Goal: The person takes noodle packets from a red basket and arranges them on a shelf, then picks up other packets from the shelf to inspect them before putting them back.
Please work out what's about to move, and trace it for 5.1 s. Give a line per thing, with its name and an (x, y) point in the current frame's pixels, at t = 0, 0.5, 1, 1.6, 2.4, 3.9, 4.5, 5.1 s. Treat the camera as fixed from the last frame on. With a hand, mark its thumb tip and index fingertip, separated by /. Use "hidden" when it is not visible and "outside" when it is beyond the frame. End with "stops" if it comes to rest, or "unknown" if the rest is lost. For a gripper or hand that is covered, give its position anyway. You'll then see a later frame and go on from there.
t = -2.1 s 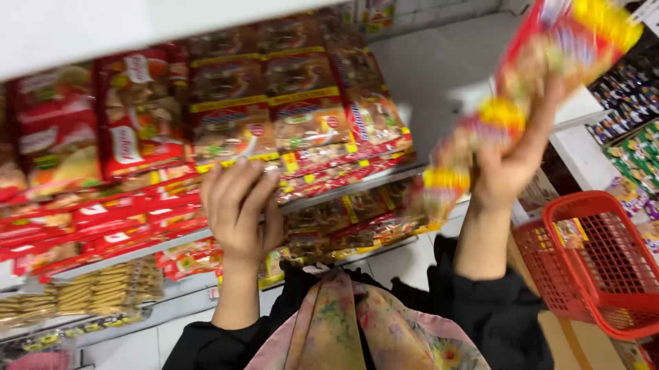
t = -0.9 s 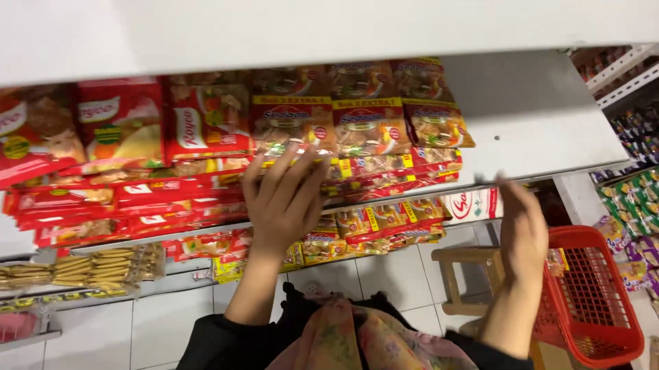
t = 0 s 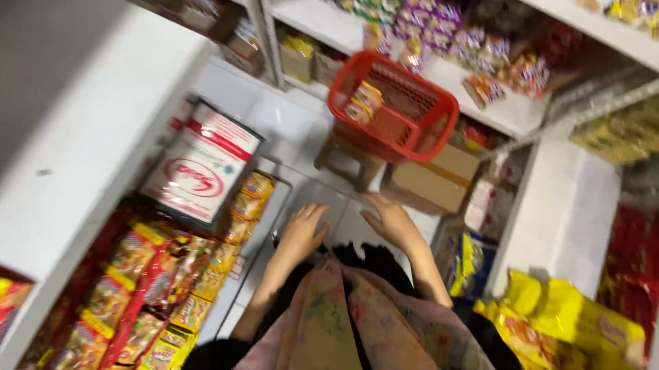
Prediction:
red and yellow Sedaap sachet strip: (364, 103) (364, 103) (364, 103) (348, 120) (349, 126) (453, 141) (460, 164) (450, 223)
left hand: (327, 228)/(328, 208) (409, 177)/(412, 164) (391, 120)/(393, 114) (359, 110)/(362, 107) (378, 72)/(382, 82) (527, 105)/(548, 119) (564, 149)/(584, 168) (529, 230)/(539, 240)
right hand: (362, 215)/(361, 196) (430, 188)/(429, 176) (404, 123)/(407, 112) (357, 102)/(359, 105) (389, 95)/(380, 89) (578, 163)/(597, 140) (545, 204)/(574, 183) (539, 292)/(573, 271)

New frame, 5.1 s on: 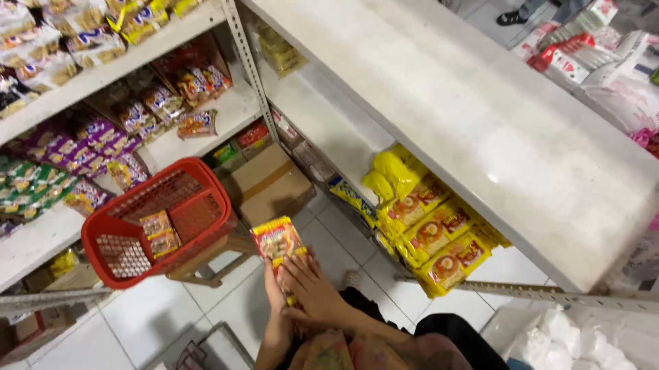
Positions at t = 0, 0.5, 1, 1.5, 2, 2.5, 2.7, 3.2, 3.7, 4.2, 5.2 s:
red and yellow Sedaap sachet strip: (284, 259) (343, 266) (374, 291) (387, 281) (390, 272) (387, 264) (389, 261) (389, 268) (386, 271) (373, 267) (331, 313)
left hand: (263, 255)/(284, 243) (314, 257)/(331, 231) (344, 293)/(350, 258) (349, 279)/(366, 248) (353, 264)/(367, 232) (353, 255)/(367, 227) (355, 253)/(368, 226) (360, 257)/(374, 231) (354, 262)/(369, 237) (348, 262)/(365, 236) (309, 357)/(296, 330)
right hand: (282, 312)/(281, 269) (414, 280)/(401, 265) (409, 337)/(384, 302) (429, 303)/(417, 293) (426, 308)/(414, 280) (421, 293)/(408, 263) (420, 291)/(408, 262) (417, 294)/(409, 262) (414, 291)/(405, 261) (390, 311)/(380, 273) (383, 297)/(371, 289)

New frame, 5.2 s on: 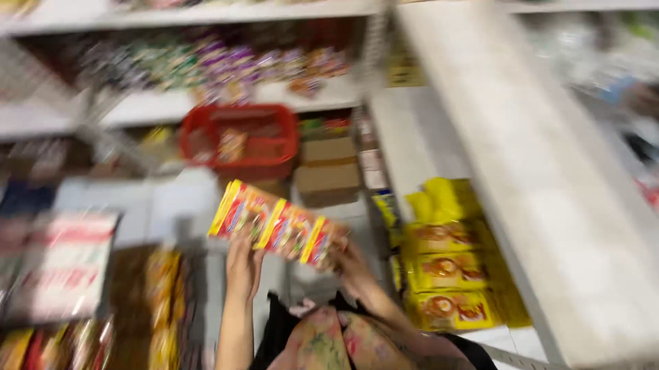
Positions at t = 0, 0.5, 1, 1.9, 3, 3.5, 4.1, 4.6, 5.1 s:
red and yellow Sedaap sachet strip: (283, 228) (164, 327) hidden hidden hidden hidden hidden hidden hidden
left hand: (246, 238)/(250, 220) outside unknown
right hand: (332, 249)/(327, 239) (242, 295)/(227, 281) outside outside (456, 258)/(455, 243) (471, 235)/(473, 224) (326, 175)/(328, 166) (267, 200)/(268, 193) (252, 217)/(254, 208)

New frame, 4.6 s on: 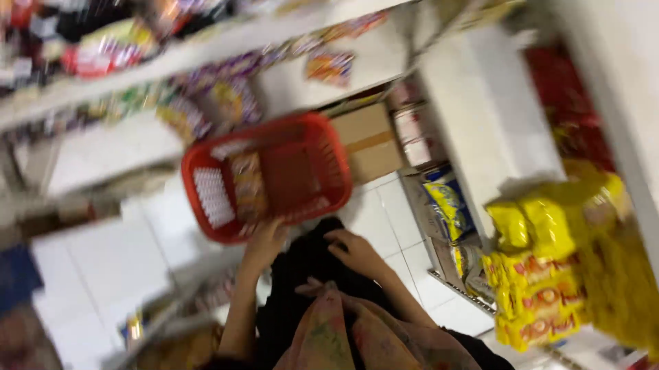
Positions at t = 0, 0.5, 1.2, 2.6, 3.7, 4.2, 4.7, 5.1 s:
red and yellow Sedaap sachet strip: (248, 187) (248, 187) (242, 212) (328, 208) outside outside outside outside
left hand: (285, 232)/(281, 218) (254, 221)/(252, 209) (252, 224)/(254, 229) (322, 218)/(342, 207) outside outside outside unknown
right hand: (331, 251)/(327, 238) (298, 248)/(294, 233) (287, 219)/(285, 210) (364, 228)/(396, 202) outside outside outside outside

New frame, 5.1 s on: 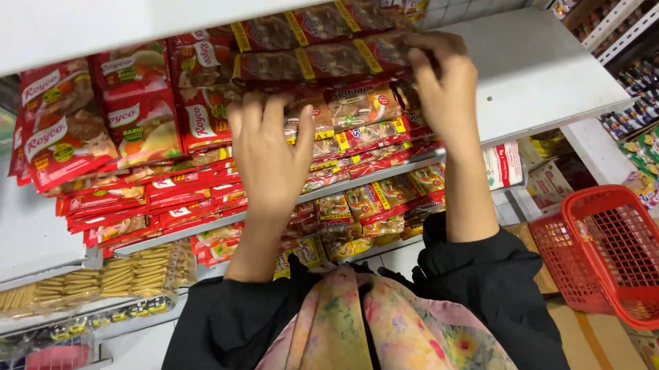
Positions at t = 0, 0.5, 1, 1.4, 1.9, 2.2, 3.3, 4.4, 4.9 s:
red and yellow Sedaap sachet strip: (324, 60) (457, 229) stops
red and yellow Sedaap sachet strip: (597, 265) (597, 265) (597, 265) (597, 265) (597, 265) (597, 265) (585, 269) (643, 286) outside
left hand: (307, 109)/(286, 104) (318, 118)/(291, 98) (543, 284)/(554, 275) outside outside outside (641, 290)/(616, 263) outside outside
right hand: (416, 52)/(413, 39) (426, 105)/(431, 84) (554, 281)/(558, 273) outside outside outside (635, 282)/(628, 279) outside outside

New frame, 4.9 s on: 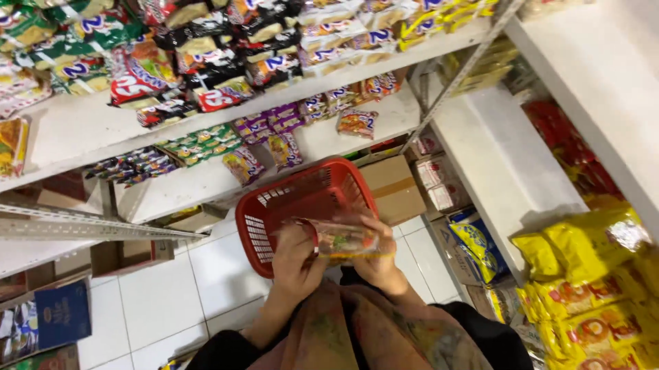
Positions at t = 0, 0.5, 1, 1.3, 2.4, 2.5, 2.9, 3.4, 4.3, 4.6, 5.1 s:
red and yellow Sedaap sachet strip: (340, 238) (381, 229) (366, 293) (355, 324) outside outside outside outside outside outside outside
left hand: (326, 249)/(318, 238) (382, 278)/(380, 227) (389, 341)/(361, 302) outside/(342, 364) outside outside outside outside unknown
right hand: (341, 245)/(359, 221) (415, 226)/(425, 201) (365, 304)/(363, 270) outside outside outside outside outside outside outside outside

